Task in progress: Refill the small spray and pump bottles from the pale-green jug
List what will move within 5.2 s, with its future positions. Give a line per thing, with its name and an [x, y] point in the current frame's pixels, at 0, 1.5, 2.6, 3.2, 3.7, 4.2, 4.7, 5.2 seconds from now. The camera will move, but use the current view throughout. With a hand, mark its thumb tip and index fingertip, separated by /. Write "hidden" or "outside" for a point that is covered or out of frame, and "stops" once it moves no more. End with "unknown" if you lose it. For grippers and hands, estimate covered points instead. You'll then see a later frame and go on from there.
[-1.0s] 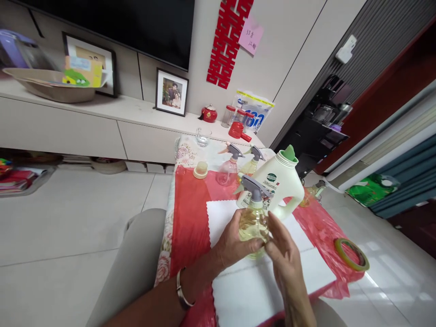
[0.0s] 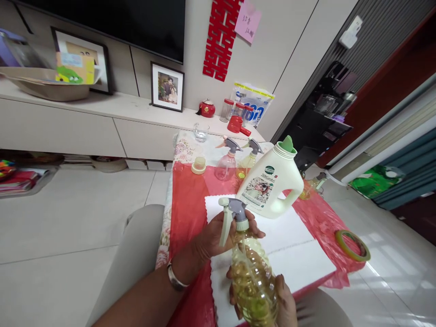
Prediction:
clear yellow spray bottle: [253, 280] [245, 244] [297, 260] [282, 252] [266, 242] [260, 241] stops
grey trigger spray head with tube: [236, 211] [224, 189] [213, 190] [211, 189] stops
left hand: [236, 222]/[250, 220] [233, 205]/[230, 196] [222, 192]/[215, 194] [220, 193]/[211, 196] [231, 196]/[225, 198] [266, 272]/[268, 223] stops
right hand: [277, 274]/[242, 252] [239, 253]/[258, 226] [288, 270]/[311, 248] [274, 265]/[296, 238] [260, 257]/[275, 229] [259, 260]/[263, 233] [294, 207]/[300, 196] [285, 189]/[286, 187]

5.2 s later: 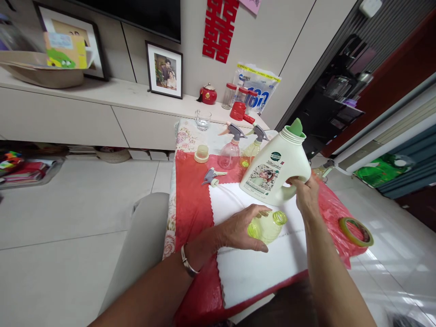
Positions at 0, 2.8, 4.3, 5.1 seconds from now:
clear yellow spray bottle: [266, 228] [257, 209] [260, 212] [260, 212]
pale-green detergent jug: [276, 168] [358, 231] [365, 238] [370, 233]
left hand: [269, 258]/[271, 211] [266, 232]/[257, 195] [264, 235]/[262, 198] [263, 235]/[264, 199]
right hand: [291, 177]/[291, 175] [392, 224]/[380, 215] [388, 228]/[372, 208] [391, 223]/[386, 204]

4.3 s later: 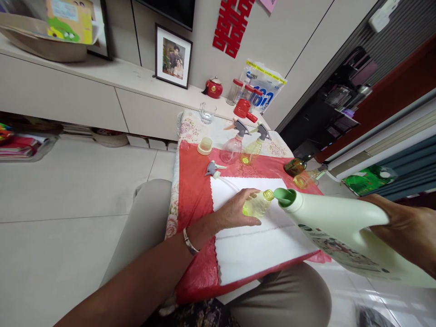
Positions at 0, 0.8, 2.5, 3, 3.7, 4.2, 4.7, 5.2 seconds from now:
pale-green detergent jug: [347, 232] [353, 228] hidden hidden [356, 220] stops
right hand: [367, 225]/[356, 209] [370, 222]/[368, 206] unknown

